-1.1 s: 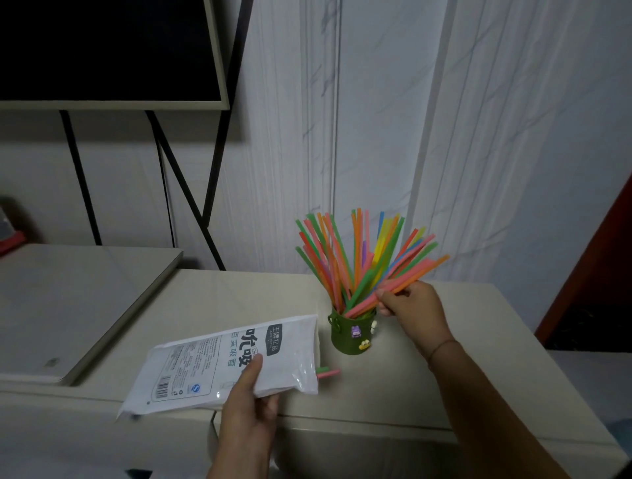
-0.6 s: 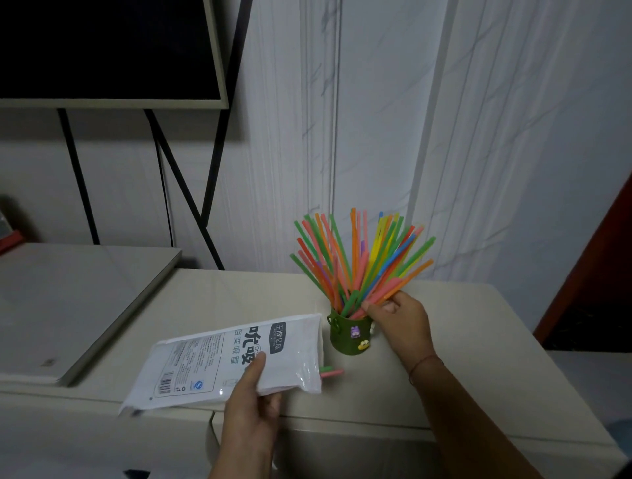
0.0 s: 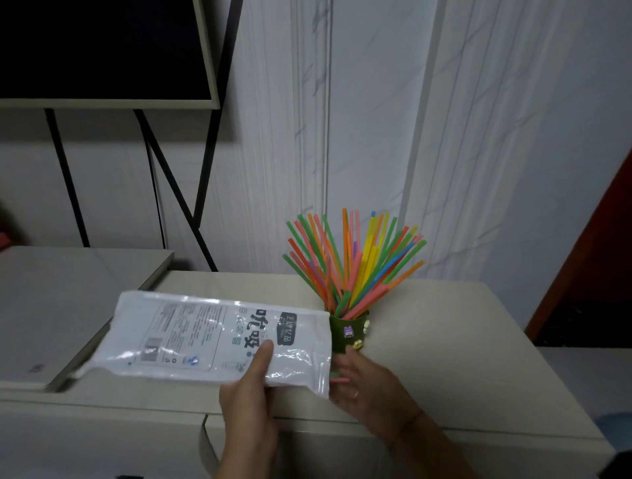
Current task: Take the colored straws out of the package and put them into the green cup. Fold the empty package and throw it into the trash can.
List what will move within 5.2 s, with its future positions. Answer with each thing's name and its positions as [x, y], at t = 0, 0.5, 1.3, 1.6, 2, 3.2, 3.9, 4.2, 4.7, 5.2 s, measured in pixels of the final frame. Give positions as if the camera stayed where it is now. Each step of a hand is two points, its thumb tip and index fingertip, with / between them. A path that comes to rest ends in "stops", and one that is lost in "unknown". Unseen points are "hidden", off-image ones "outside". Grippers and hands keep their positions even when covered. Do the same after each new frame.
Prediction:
white plastic straw package: [215, 341] [213, 304] [228, 357] [216, 359] [218, 356] [247, 356] [287, 378] [281, 377] [281, 416] [304, 393]
pair of green and pink straws: [338, 378] [334, 392] [340, 348] [367, 331] [413, 320] [391, 287] stops
left hand: [275, 344]/[263, 332] [292, 337]/[270, 323] [274, 354]/[267, 345] [238, 349]/[236, 340] [245, 353]/[243, 345] [270, 357]/[262, 340] [264, 387]/[275, 386] [252, 388]/[265, 379] [247, 373]/[281, 383] [280, 394]/[288, 391]
right hand: [341, 347]/[325, 359] [325, 361]/[312, 370] [346, 343]/[338, 337] [379, 322]/[371, 320] [423, 312]/[418, 310] [365, 313]/[377, 314] [303, 368]/[293, 364] [304, 361]/[290, 360] [323, 360]/[305, 363] [320, 384]/[318, 369]

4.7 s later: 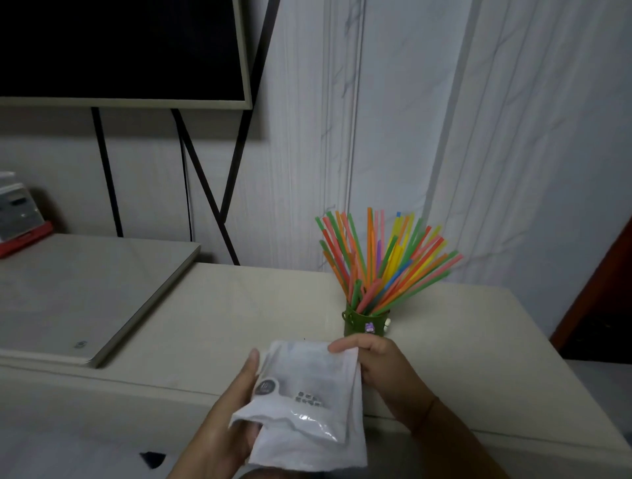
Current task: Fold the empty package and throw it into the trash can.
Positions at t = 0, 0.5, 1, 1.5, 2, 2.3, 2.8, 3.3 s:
white plastic straw package: [308, 400] [331, 380] [446, 402] outside outside outside outside outside
left hand: [275, 359]/[306, 372] [306, 381]/[312, 379] [419, 418]/[416, 399] outside/[620, 434] outside outside outside outside
right hand: [345, 353]/[329, 354] [343, 375]/[341, 361] [453, 396]/[446, 380] outside outside outside outside outside

